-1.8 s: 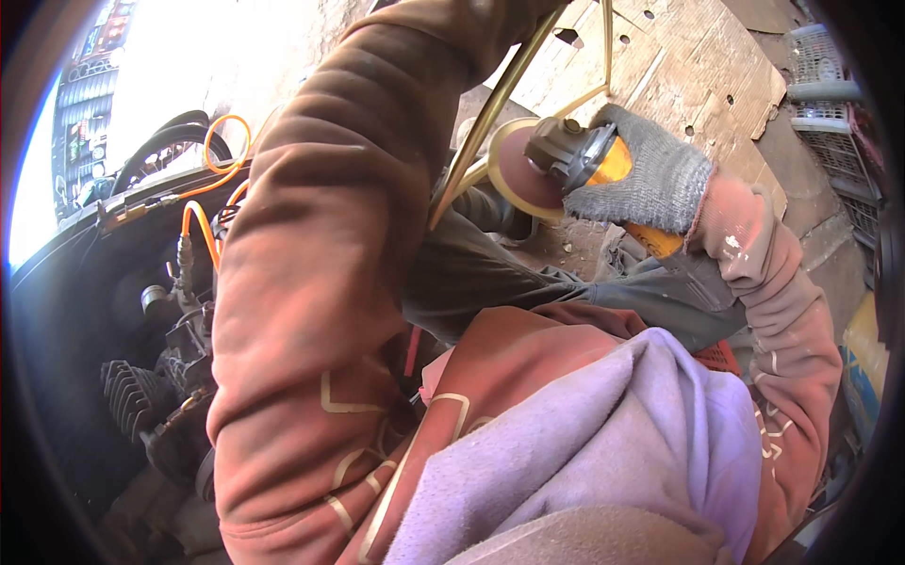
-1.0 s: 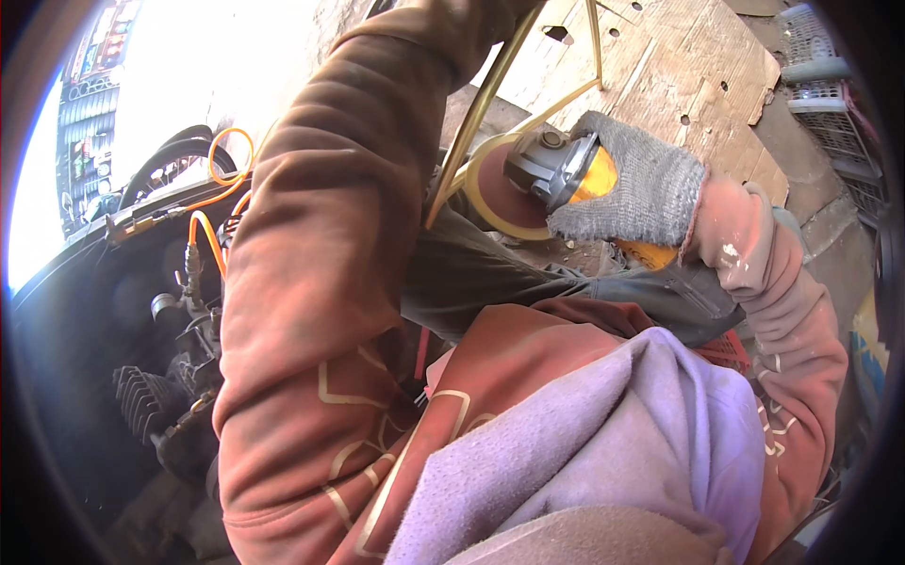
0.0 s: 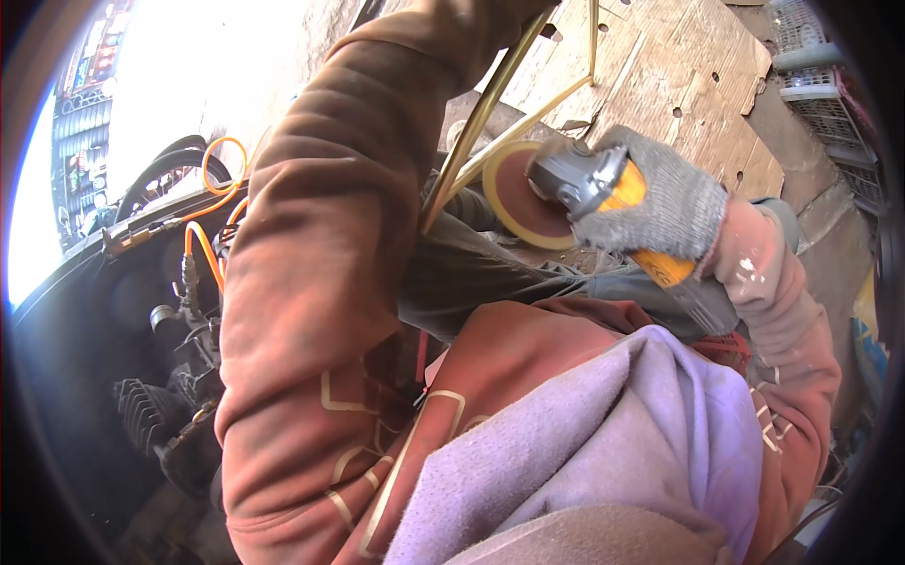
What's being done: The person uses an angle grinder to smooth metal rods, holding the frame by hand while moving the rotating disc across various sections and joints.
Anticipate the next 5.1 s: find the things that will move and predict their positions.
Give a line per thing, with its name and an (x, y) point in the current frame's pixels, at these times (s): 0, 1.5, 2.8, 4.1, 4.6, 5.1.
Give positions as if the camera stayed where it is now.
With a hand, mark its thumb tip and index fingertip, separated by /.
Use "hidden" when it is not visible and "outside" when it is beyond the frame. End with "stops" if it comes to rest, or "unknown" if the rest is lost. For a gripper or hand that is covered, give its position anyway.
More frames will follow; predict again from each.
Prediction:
yellow angle grinder: (619, 195) (581, 205) (564, 189) (604, 170) (591, 183) (600, 182)
gold metal rod frame: (486, 105) (472, 95) (415, 110) (409, 53) (402, 54) (387, 56)
right hand: (585, 242)/(584, 174) (554, 239)/(556, 170) (526, 221)/(543, 163) (569, 191)/(580, 134) (561, 198)/(572, 134) (571, 198)/(574, 131)

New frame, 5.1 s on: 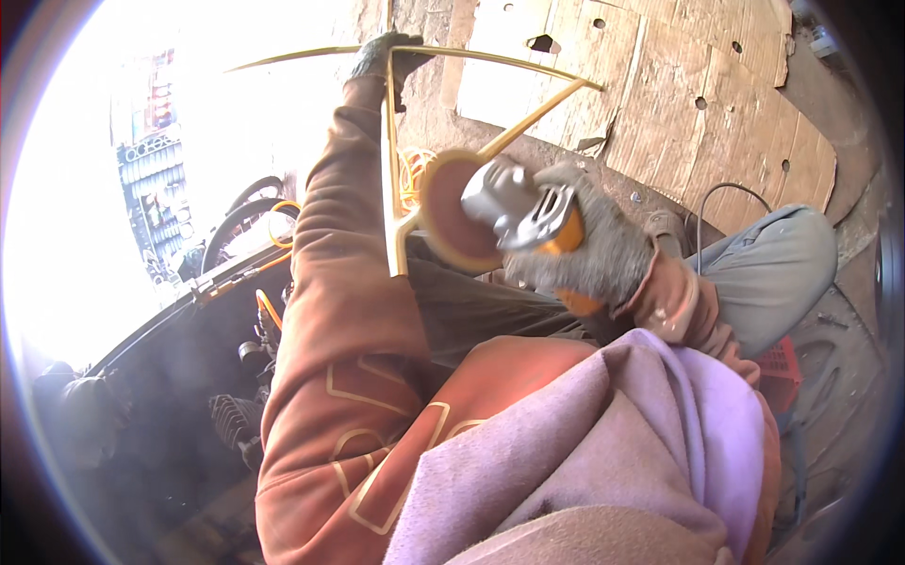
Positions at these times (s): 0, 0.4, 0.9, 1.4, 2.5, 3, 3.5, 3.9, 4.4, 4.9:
yellow angle grinder: (561, 236) (587, 212) (581, 211) (606, 170) (614, 174) (683, 180) (738, 129) (718, 119) (735, 219) (751, 268)
gold metal rod frame: (389, 120) (373, 120) (370, 99) (415, 7) outside outside outside outside outside outside
left hand: (414, 36)/(408, 35) (413, 62)/(403, 59) (406, 53)/(403, 50) outside outside outside outside outside outside outside
right hand: (524, 261)/(533, 184) (562, 224)/(559, 165) (552, 226)/(546, 168) (574, 145)/(589, 138) (589, 144)/(602, 135) (678, 132)/(675, 127) (787, 77)/(748, 71) (754, 60)/(725, 51) (764, 159)/(751, 148) (797, 229)/(794, 208)

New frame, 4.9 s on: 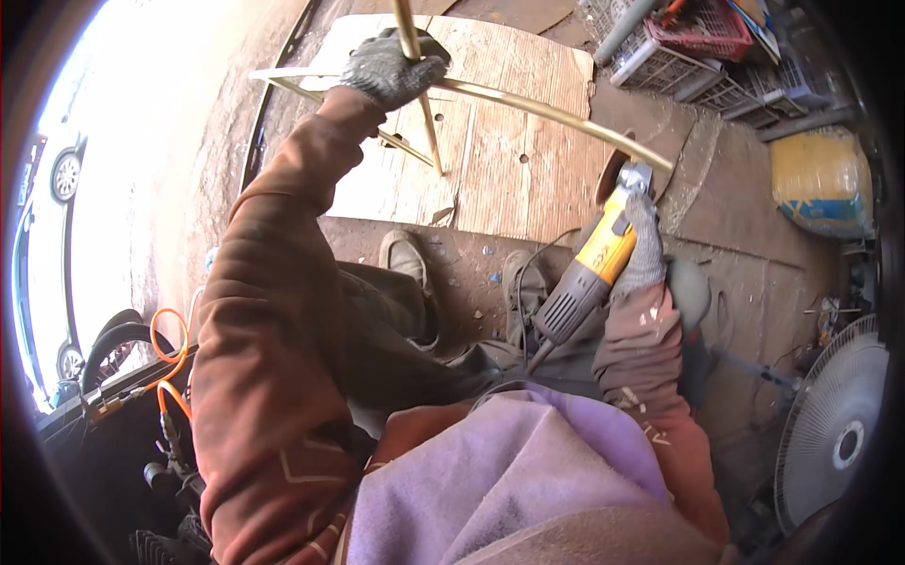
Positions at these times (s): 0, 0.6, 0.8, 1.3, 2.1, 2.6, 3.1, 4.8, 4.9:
yellow angle grinder: (602, 251) (560, 209) (533, 211) (491, 240) (505, 252) (457, 241) (450, 235) (482, 216) (483, 213)
gold metal rod frame: (438, 81) (352, 106) (360, 108) (364, 116) (392, 113) (362, 138) (323, 164) (297, 153) (294, 155)
right hand: (626, 204)/(618, 195) (587, 155)/(557, 154) (557, 156)/(534, 156) (483, 192)/(472, 190) (504, 198)/(488, 207) (442, 188)/(436, 188) (439, 187)/(434, 186) (474, 171)/(469, 174) (477, 169)/(471, 169)

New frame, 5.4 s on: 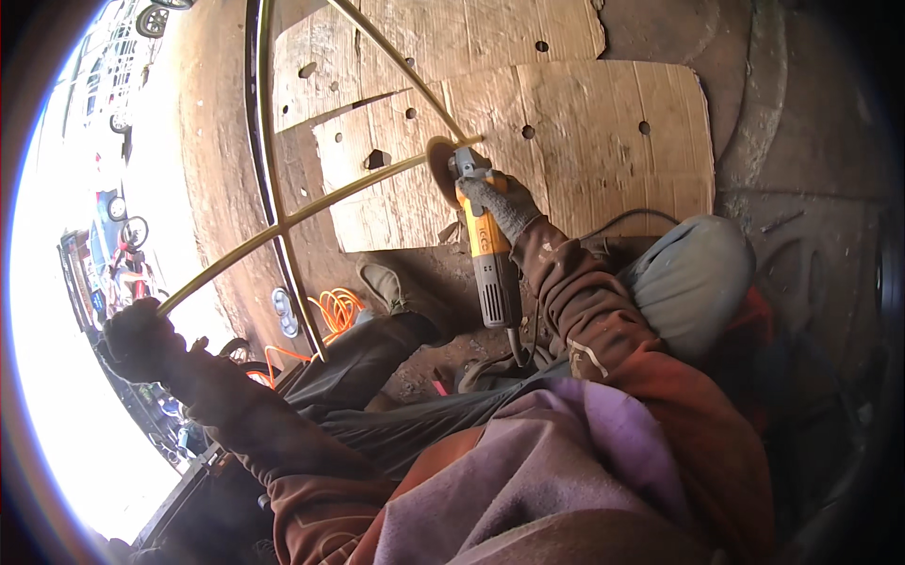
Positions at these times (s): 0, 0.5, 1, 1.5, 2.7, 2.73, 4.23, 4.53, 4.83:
yellow angle grinder: (485, 236) (474, 242) (473, 231) (472, 230) (410, 324) (411, 326) (437, 287) (424, 301) (462, 247)
left hand: (116, 343)/(127, 347) (117, 334)/(135, 333) (117, 306)/(123, 311) (113, 328)/(126, 337) (91, 393)/(125, 403) (91, 395)/(124, 403) (99, 361)/(119, 366) (99, 364)/(118, 372) (99, 368)/(120, 374)
right hand: (460, 187)/(461, 181) (449, 193)/(450, 190) (452, 186)/(453, 183) (457, 182)/(455, 184) (383, 275)/(383, 256) (374, 284)/(374, 264) (407, 243)/(409, 229) (391, 252)/(394, 245) (449, 189)/(443, 194)

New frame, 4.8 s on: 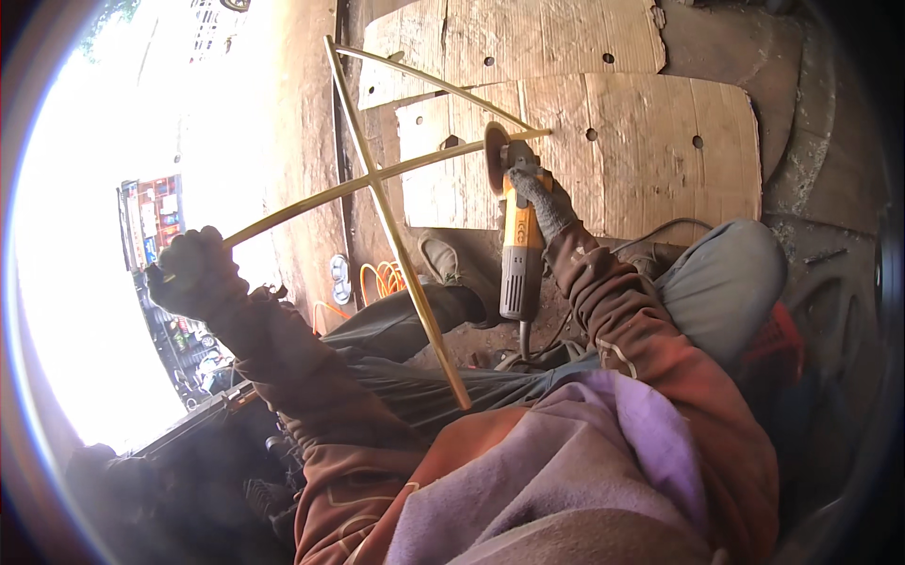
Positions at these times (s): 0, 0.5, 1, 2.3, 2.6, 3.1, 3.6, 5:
yellow angle grinder: (520, 226) (532, 221) (530, 224) (500, 244) (494, 247) (493, 247) (497, 250) (513, 226)
gold metal rod frame: (373, 177) (366, 178) (357, 184) (384, 162) (386, 162) (385, 165) (381, 166) (365, 164)
left hand: (154, 263)/(175, 273) (154, 259)/(170, 263) (162, 245)/(181, 252) (132, 246)/(161, 263) (128, 248)/(156, 265) (128, 262)/(162, 278) (137, 256)/(163, 271) (149, 231)/(171, 239)
right hand: (516, 171)/(510, 176) (522, 173)/(521, 171) (514, 177)/(517, 174) (466, 208)/(492, 182) (459, 214)/(486, 184) (456, 214)/(479, 185) (463, 220)/(488, 194) (497, 181)/(505, 173)

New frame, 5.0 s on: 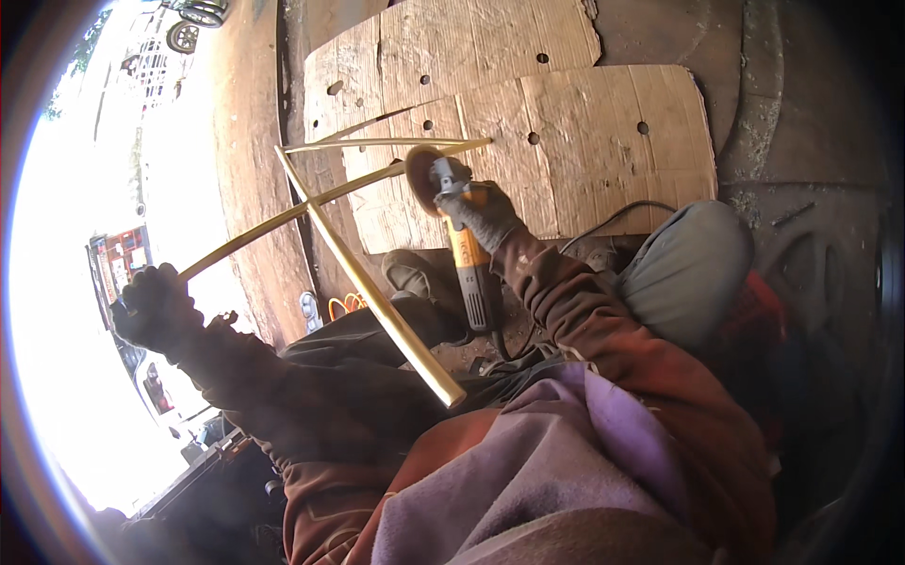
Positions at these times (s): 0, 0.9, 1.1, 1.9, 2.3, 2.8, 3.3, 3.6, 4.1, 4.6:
yellow angle grinder: (464, 243) (458, 244) (496, 213) (433, 267) (441, 260) (466, 245) (479, 239) (479, 241) (484, 247) (468, 243)
left hand: (117, 297)/(138, 303) (120, 286)/(141, 287) (118, 292)/(140, 292) (98, 288)/(131, 303) (99, 289)/(132, 303) (101, 296)/(134, 311) (100, 290)/(136, 305) (100, 289)/(135, 309) (109, 318)/(138, 330) (114, 322)/(144, 329)
right hand: (440, 201)/(449, 192) (429, 208)/(434, 201) (479, 167)/(479, 168) (400, 224)/(402, 217) (404, 220)/(419, 199) (429, 209)/(449, 192) (442, 203)/(457, 191) (439, 202)/(446, 193) (443, 224)/(466, 200) (429, 233)/(454, 203)

